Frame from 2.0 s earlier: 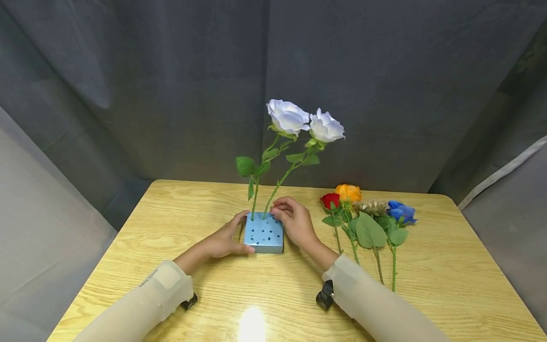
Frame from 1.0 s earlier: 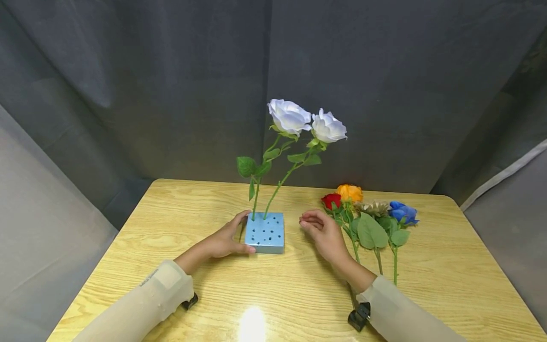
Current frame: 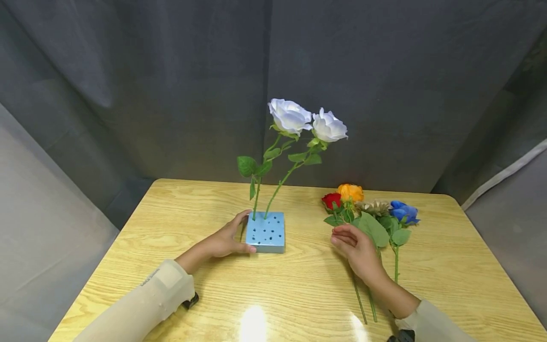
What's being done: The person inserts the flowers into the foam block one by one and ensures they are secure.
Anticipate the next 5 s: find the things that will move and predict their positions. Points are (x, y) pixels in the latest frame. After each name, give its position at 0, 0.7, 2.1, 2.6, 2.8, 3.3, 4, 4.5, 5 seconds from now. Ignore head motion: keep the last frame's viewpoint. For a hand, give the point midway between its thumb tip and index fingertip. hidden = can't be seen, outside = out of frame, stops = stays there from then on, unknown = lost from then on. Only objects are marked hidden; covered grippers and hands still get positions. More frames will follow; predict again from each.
red rose: (338, 232) (338, 232) (341, 239) (333, 236) (333, 236) (332, 240) (331, 244) (332, 244) (332, 235)
right hand: (338, 232) (352, 243) (352, 254) (351, 250) (350, 250) (346, 251) (341, 254) (340, 252) (337, 251)

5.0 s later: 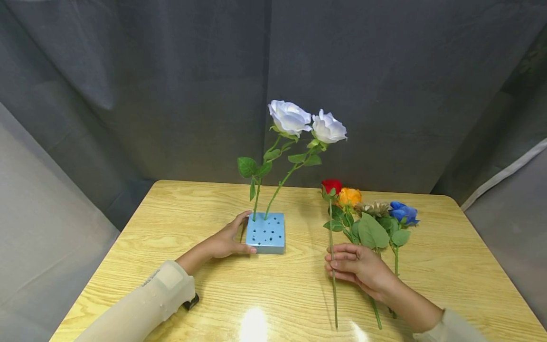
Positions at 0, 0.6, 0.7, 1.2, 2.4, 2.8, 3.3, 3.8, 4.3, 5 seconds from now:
red rose: (331, 234) (329, 223) (330, 221) (329, 213) (298, 183) (289, 174) (282, 172) (280, 173) (276, 177) (275, 178)
right hand: (337, 252) (332, 250) (332, 250) (328, 246) (295, 208) (287, 196) (282, 191) (280, 193) (278, 202) (277, 206)

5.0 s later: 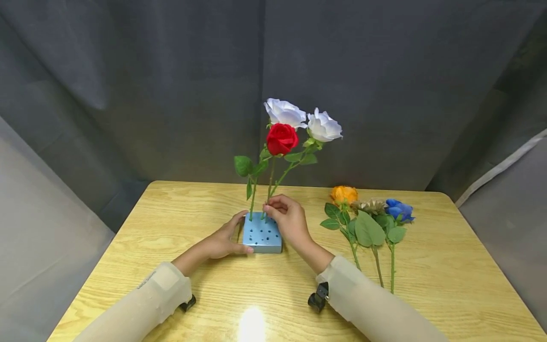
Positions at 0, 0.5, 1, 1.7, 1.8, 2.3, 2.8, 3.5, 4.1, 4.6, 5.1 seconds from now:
right hand: (273, 205) (272, 205) (272, 206) (271, 210) (272, 210) (272, 211) (272, 211) (273, 211) (280, 212) (293, 220) (309, 226)

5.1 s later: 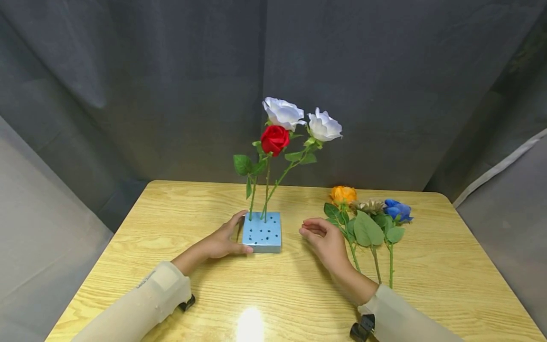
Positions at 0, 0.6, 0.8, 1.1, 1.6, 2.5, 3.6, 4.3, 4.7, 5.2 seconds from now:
orange rose: (349, 237) (349, 237) (349, 237) (349, 237) (349, 237) (349, 240) (340, 240) (334, 238) (334, 228) (340, 211)
right hand: (308, 225) (331, 233) (341, 236) (352, 240) (359, 250) (359, 262) (350, 262) (343, 260) (337, 261) (335, 255)

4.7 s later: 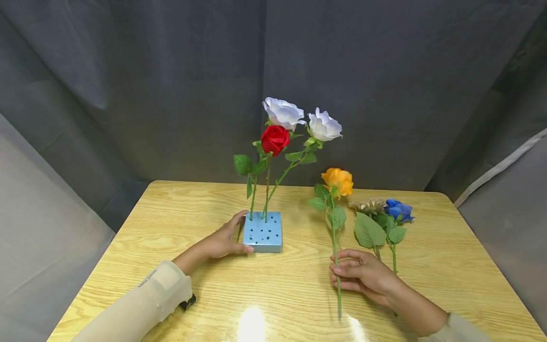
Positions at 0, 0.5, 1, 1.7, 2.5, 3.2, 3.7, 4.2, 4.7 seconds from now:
orange rose: (333, 227) (339, 210) (349, 193) (325, 176) (291, 171) (265, 169) (259, 174) (256, 182) (254, 185)
right hand: (338, 260) (335, 255) (334, 246) (315, 233) (286, 223) (262, 214) (258, 216) (257, 221) (256, 224)

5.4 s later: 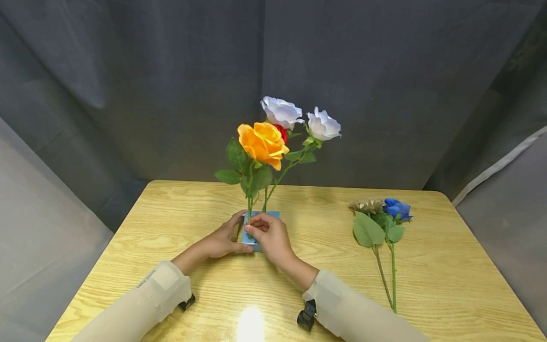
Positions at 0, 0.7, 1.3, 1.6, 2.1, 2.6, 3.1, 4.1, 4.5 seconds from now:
right hand: (254, 224) (256, 223) (274, 226) (285, 228) (307, 233) (328, 236) (346, 238) (378, 245) (379, 247)

